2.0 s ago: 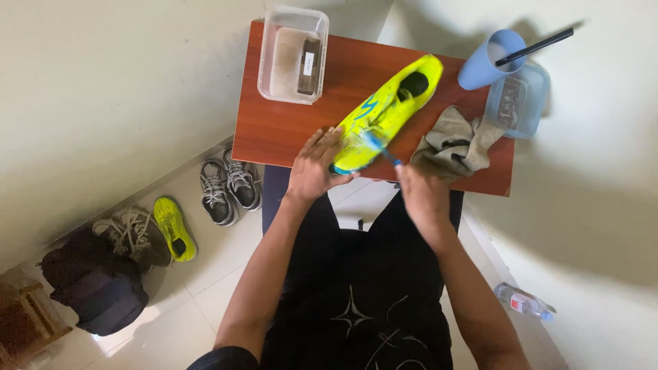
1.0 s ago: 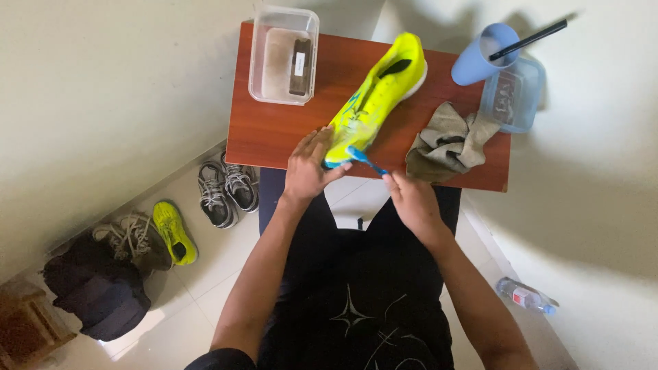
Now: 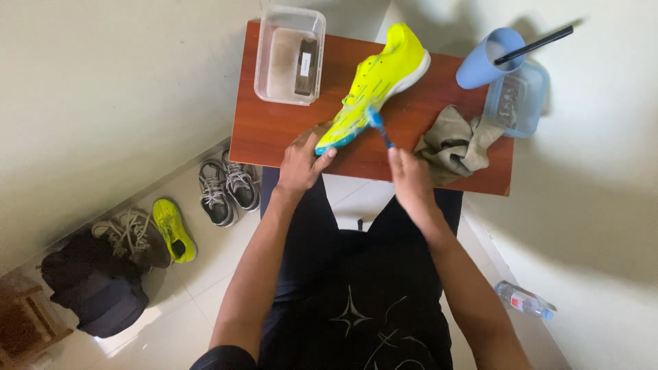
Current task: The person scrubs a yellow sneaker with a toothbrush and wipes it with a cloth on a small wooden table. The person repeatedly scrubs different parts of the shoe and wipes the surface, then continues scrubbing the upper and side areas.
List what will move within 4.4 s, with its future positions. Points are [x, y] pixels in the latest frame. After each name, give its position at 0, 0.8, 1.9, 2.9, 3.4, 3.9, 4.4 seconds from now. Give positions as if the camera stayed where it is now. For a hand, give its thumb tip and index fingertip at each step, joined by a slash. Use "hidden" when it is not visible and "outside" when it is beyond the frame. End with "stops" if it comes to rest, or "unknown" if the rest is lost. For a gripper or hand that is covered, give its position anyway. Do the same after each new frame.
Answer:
neon yellow sneaker: [376, 89] [380, 99] [388, 112] [381, 103] [381, 118] [382, 114] [379, 98]
blue toothbrush: [382, 131] [377, 152] [388, 153] [402, 142] [394, 131] [411, 122] [372, 145]
left hand: [337, 151]/[332, 124] [354, 165]/[337, 141] [362, 172]/[349, 144] [353, 167]/[344, 144] [351, 178]/[344, 156] [348, 173]/[338, 151] [341, 158]/[338, 132]
right hand: [392, 147]/[394, 174] [389, 165]/[400, 186] [396, 171]/[407, 186] [414, 156]/[421, 174] [404, 144]/[416, 165] [422, 137]/[429, 159] [381, 164]/[380, 181]

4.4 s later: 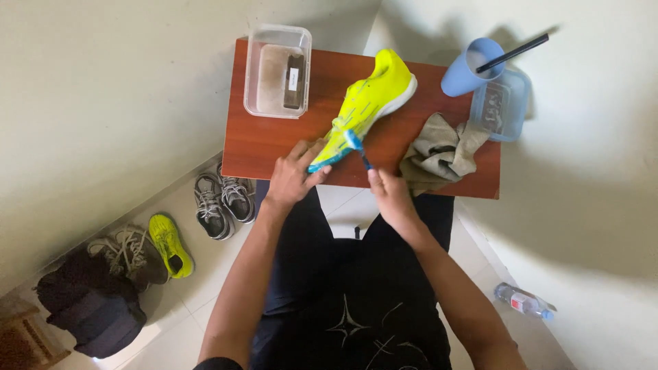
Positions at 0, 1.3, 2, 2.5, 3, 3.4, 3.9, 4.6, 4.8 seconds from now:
neon yellow sneaker: [366, 109] [369, 118] [371, 116] [370, 115] [370, 116] [369, 121] [370, 119] [373, 125] [373, 124]
blue toothbrush: [363, 154] [384, 140] [362, 165] [373, 162] [374, 157] [379, 158] [361, 183] [360, 187] [379, 167]
left hand: [332, 169]/[328, 143] [335, 177]/[333, 150] [334, 180]/[340, 160] [335, 179]/[337, 161] [335, 180]/[330, 150] [342, 184]/[332, 157] [348, 181]/[335, 157] [352, 181]/[337, 163] [353, 181]/[337, 165]
right hand: [372, 172]/[372, 189] [394, 154]/[397, 178] [376, 175]/[383, 198] [386, 170]/[395, 195] [385, 171]/[391, 191] [386, 173]/[402, 194] [375, 194]/[391, 209] [376, 197]/[387, 211] [392, 182]/[404, 199]

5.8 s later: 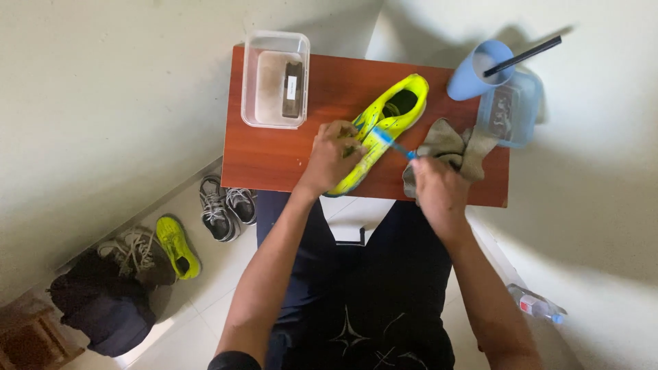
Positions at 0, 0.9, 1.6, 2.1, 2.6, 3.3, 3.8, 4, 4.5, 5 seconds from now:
blue toothbrush: [399, 148] [396, 153] [403, 144] [395, 150] [392, 155] [401, 146] [386, 169] [403, 144] [399, 146] [383, 173]
left hand: [365, 150]/[360, 147] [354, 154]/[356, 141] [369, 177]/[357, 139] stops
right hand: [411, 161]/[418, 176] [408, 168]/[418, 181] [415, 159]/[424, 179] [406, 164]/[421, 187] [404, 172]/[417, 191] [415, 161]/[427, 183] [397, 183]/[414, 200] [415, 160]/[424, 182] [410, 166]/[425, 186] [400, 185]/[413, 204]

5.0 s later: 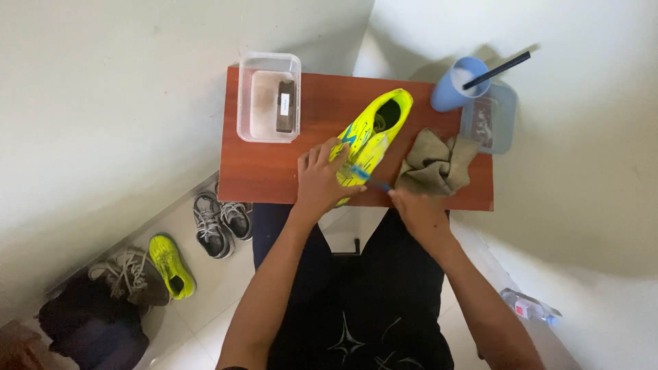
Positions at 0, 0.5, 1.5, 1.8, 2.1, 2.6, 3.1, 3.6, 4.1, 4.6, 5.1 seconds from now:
blue toothbrush: [374, 182] [372, 184] [399, 156] [393, 165] [372, 185] [384, 160] [385, 165] [383, 176] [381, 180] [379, 184] [376, 182]
left hand: [365, 186]/[349, 147] [365, 186]/[348, 147] [366, 186]/[349, 147] [367, 185]/[349, 147] [366, 180]/[349, 146] [370, 153]/[365, 144] [366, 160]/[362, 149] [372, 174]/[363, 143] [371, 176]/[361, 144] [372, 175]/[361, 144] [371, 181]/[361, 145]
right hand: [391, 193]/[404, 211] [384, 194]/[399, 215] [411, 170]/[418, 195] [401, 180]/[412, 200] [385, 195]/[395, 217] [394, 178]/[383, 195] [395, 183]/[395, 203] [393, 189]/[394, 212] [393, 192]/[395, 217] stops

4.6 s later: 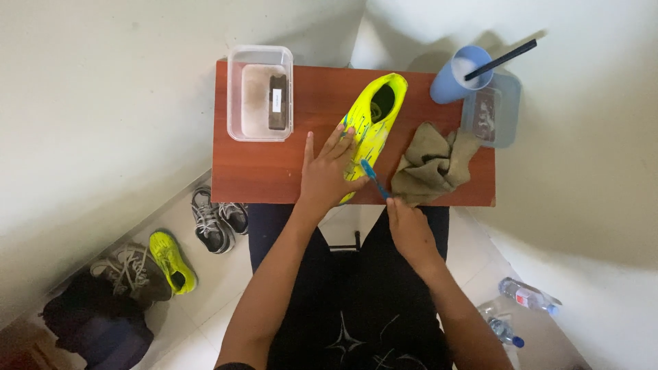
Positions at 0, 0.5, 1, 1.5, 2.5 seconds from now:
blue toothbrush: [377, 182] [374, 180] [374, 179] [384, 159] [388, 139]
right hand: [390, 193]/[394, 219] [388, 193]/[391, 218] [386, 189]/[388, 218] [393, 173]/[393, 197] [398, 157]/[388, 176]

